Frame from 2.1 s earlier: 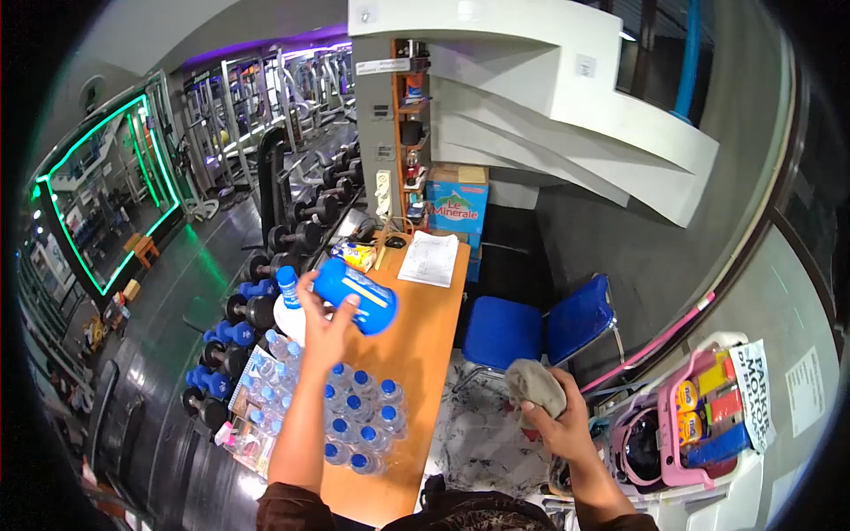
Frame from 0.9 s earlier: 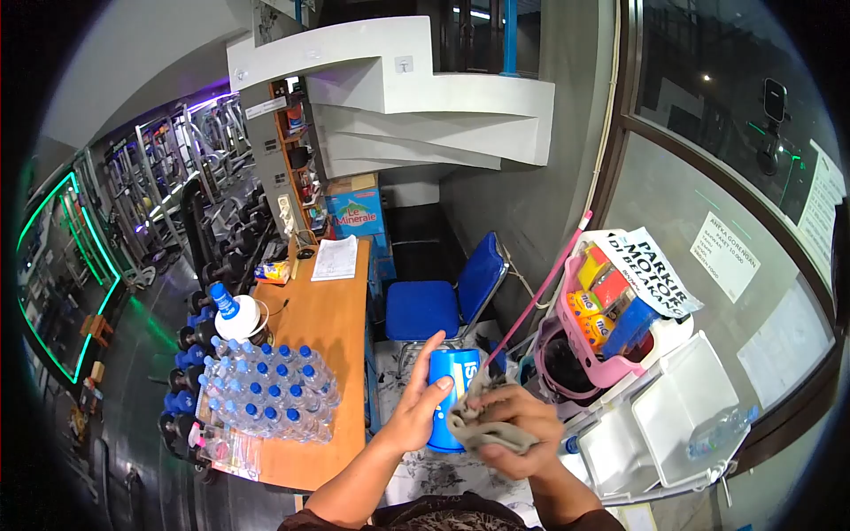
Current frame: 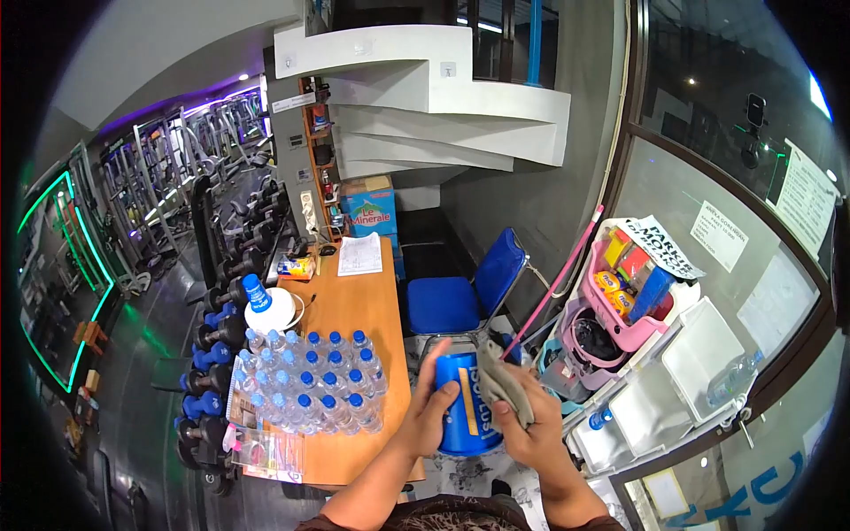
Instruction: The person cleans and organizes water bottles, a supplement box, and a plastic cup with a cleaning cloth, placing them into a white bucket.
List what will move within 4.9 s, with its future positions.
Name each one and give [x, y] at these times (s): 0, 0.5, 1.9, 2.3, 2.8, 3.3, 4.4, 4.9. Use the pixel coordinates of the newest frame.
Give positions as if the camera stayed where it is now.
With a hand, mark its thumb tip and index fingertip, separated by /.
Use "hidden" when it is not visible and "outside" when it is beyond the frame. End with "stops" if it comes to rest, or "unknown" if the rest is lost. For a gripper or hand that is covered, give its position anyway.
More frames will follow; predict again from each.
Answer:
blue Isoplus plastic cup: [466, 404] [457, 399] [453, 394] [435, 394] [444, 387] [451, 395] [531, 441] [576, 470]
grey cleaning cloth: [505, 386] [498, 388] [515, 382] [490, 401] [493, 399] [505, 407] [566, 444] [604, 468]
left hand: [453, 383]/[445, 343] [440, 381]/[431, 356] [460, 412]/[441, 357] [415, 400]/[422, 357] [454, 405]/[434, 356] [428, 399]/[434, 355] [525, 454]/[519, 427] [563, 480]/[563, 469]
right hand: [494, 400]/[495, 376] [481, 402]/[490, 372] [508, 399]/[513, 375] [487, 421]/[489, 397] [480, 414]/[481, 396] [490, 425]/[498, 406] [563, 447]/[558, 440] [602, 463]/[595, 466]

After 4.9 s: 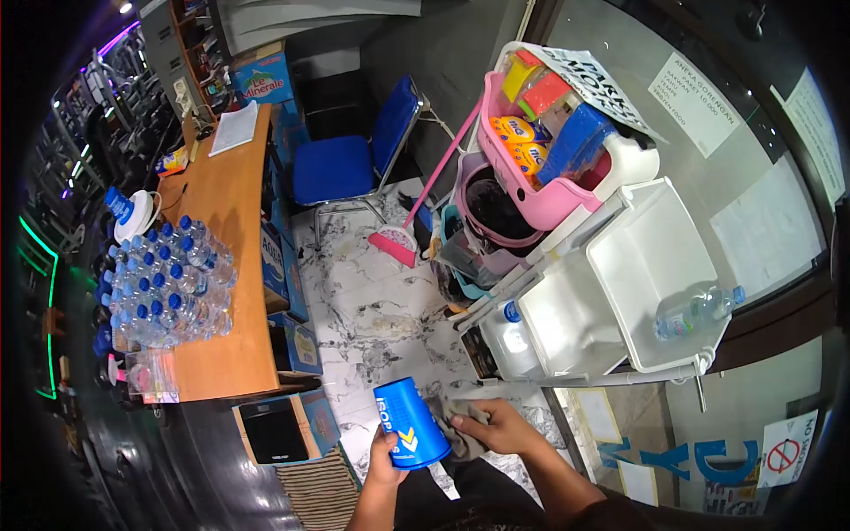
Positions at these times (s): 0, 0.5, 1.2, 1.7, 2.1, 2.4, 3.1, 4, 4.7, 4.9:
blue Isoplus plastic cup: [410, 423] [453, 354] [508, 321] [506, 312] [500, 316] stops
grey cleaning cloth: [460, 427] [509, 379] [518, 387] [516, 386] [495, 379] [442, 396] [261, 358] [189, 173] [216, 151] [228, 141]
left hand: [391, 435]/[407, 408] [460, 373]/[445, 351] [510, 332]/[500, 316] [506, 331]/[495, 315] [459, 387]/[460, 383] [422, 418]/[420, 399] [269, 428]/[262, 377] [115, 241]/[110, 223] [123, 196]/[103, 204] [121, 195]/[106, 205]
right hand: [454, 420]/[449, 418] [519, 377]/[513, 376] [523, 389]/[521, 383] [521, 388]/[519, 384] [503, 374]/[497, 373] [455, 384]/[448, 381] [254, 378]/[262, 334] [185, 171]/[190, 166] [213, 151]/[221, 147] [224, 143]/[232, 138]

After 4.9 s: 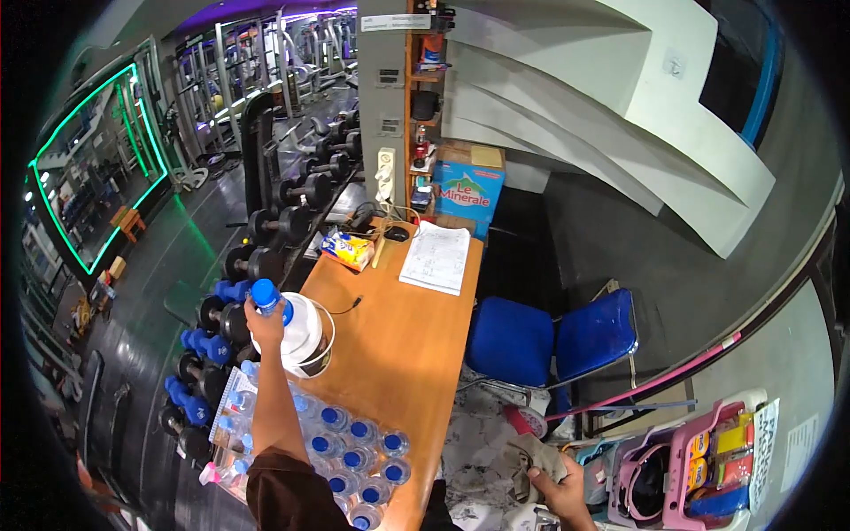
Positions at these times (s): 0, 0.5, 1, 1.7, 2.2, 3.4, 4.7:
blue Isoplus plastic cup: [270, 300] [520, 405] outside outside outside hidden hidden
grey cleaning cloth: [534, 466] [620, 498] outside hidden hidden hidden hidden
left hand: [279, 301]/[251, 294] [510, 412]/[525, 368] outside unknown
right hand: [532, 472]/[535, 457] [618, 506]/[623, 487] outside unknown

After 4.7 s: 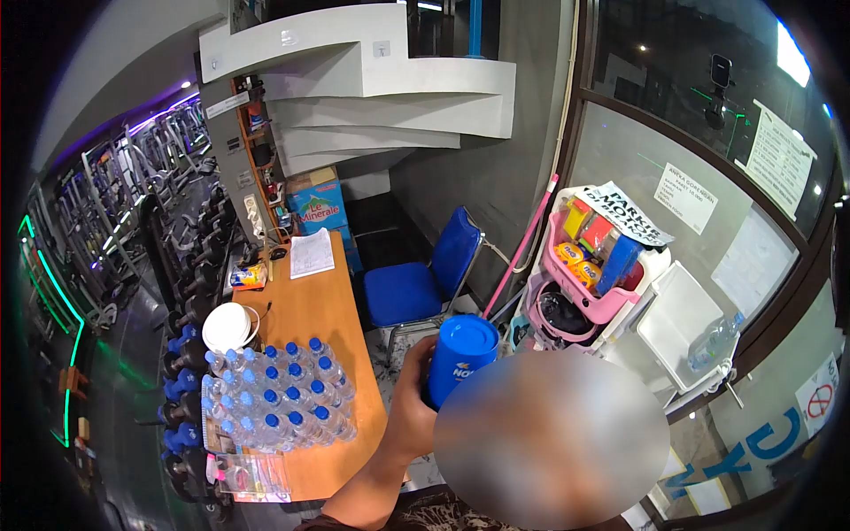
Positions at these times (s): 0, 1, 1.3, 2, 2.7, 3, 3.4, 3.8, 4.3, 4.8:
blue Isoplus plastic cup: [461, 361] [491, 384] [475, 377] [600, 414] [603, 468] [551, 456] [560, 427] [575, 415] [586, 388] [585, 383]
grey cleaning cloth: hidden [539, 365] [521, 376] [635, 384] [613, 458] [585, 473] [591, 454] [592, 477] [591, 480] [587, 473]
left hand: [484, 397]/[442, 339] [465, 374]/[469, 354] [482, 388]/[465, 348] [602, 425]/[585, 395] [593, 472]/[578, 461] [539, 463]/[532, 454] [566, 439]/[548, 430] [579, 428]/[572, 413] [592, 396]/[584, 382] [589, 394]/[579, 380]
right hand: [499, 396]/[503, 381] [522, 385]/[525, 368] [511, 402]/[515, 385] [624, 406]/[625, 386] [608, 462]/[598, 460] [586, 472]/[579, 473] [595, 452]/[589, 452] [597, 473]/[593, 473] [598, 479]/[598, 481] [600, 488]/[598, 491]

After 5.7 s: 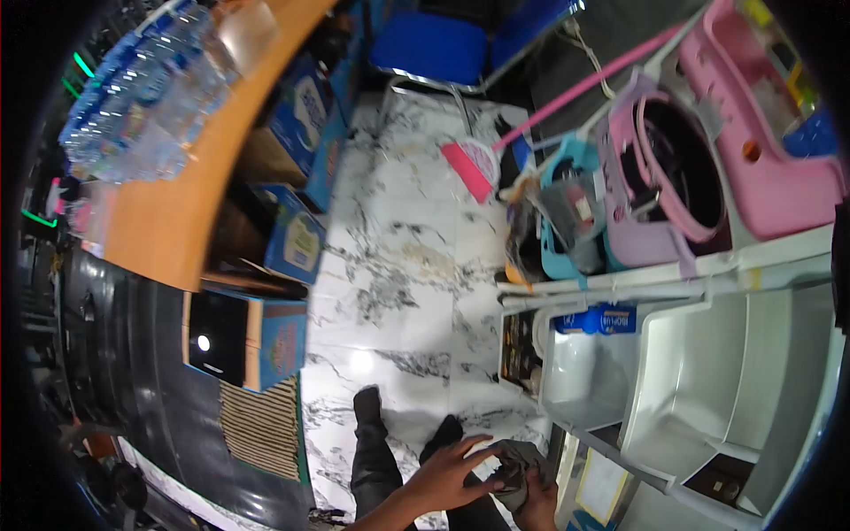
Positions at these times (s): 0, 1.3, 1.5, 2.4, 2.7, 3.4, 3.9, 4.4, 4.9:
white lidded bucket: [157, 23] [157, 23] [157, 23] [155, 26] [162, 41] [180, 22] hidden hidden hidden

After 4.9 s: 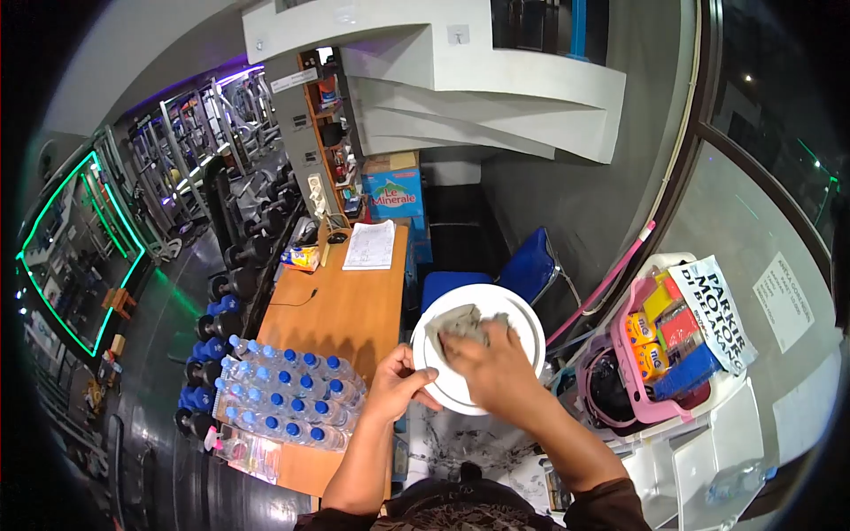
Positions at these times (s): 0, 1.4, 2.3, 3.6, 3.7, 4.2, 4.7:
grey cleaning cloth: [464, 333] outside outside outside outside outside outside
white lidded bucket: [478, 348] [335, 500] [330, 494] [347, 515] [342, 507] [361, 495] [366, 507]
left hand: [431, 374]/[424, 366] [304, 524]/[291, 509] [310, 525]/[288, 515] outside/[297, 527] outside/[290, 521] [267, 498]/[304, 474] [285, 500]/[320, 480]
right hand: [476, 373]/[455, 355] outside outside outside outside outside outside

